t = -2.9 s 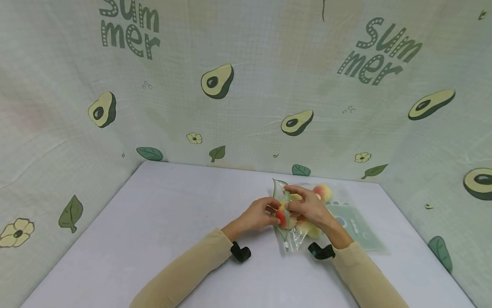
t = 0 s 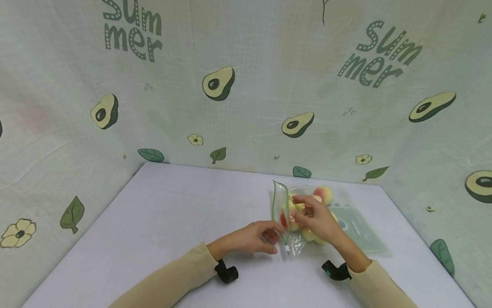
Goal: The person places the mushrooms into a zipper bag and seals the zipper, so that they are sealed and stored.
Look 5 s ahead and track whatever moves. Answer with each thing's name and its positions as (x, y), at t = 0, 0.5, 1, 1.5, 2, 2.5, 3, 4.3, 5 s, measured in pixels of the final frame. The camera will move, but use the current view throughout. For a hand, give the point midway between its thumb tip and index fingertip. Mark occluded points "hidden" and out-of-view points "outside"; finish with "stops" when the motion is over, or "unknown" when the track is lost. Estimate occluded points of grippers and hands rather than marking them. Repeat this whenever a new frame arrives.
left hand: (283, 247) (284, 251) (289, 252) (289, 260) (289, 255) (291, 251) (292, 249) (294, 241) (295, 239)
right hand: (295, 209) (298, 226) (301, 238) (302, 253) (301, 259) (300, 257) (300, 253) (299, 247) (299, 243)

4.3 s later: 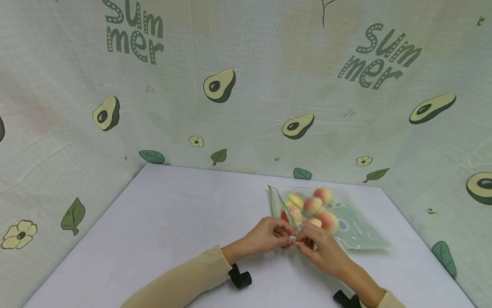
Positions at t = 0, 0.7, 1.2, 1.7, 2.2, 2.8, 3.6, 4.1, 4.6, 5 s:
left hand: (294, 243) (295, 241) (295, 240) (293, 234) (294, 234) (292, 233) (289, 228) (288, 225) (285, 220) (284, 217)
right hand: (300, 249) (300, 244) (302, 243) (305, 239) (304, 237) (303, 240) stops

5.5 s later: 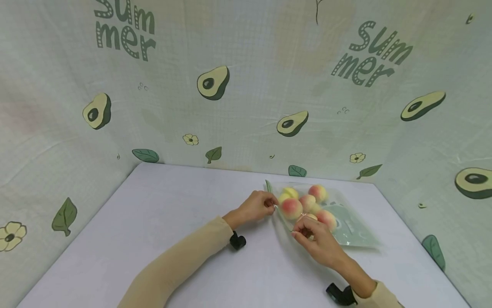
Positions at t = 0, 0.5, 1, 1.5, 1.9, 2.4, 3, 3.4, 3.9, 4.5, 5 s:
left hand: (278, 210) (276, 206) (275, 203) (274, 199) (274, 197) (273, 194) (272, 192) (272, 191) (270, 189) (268, 188) (267, 187)

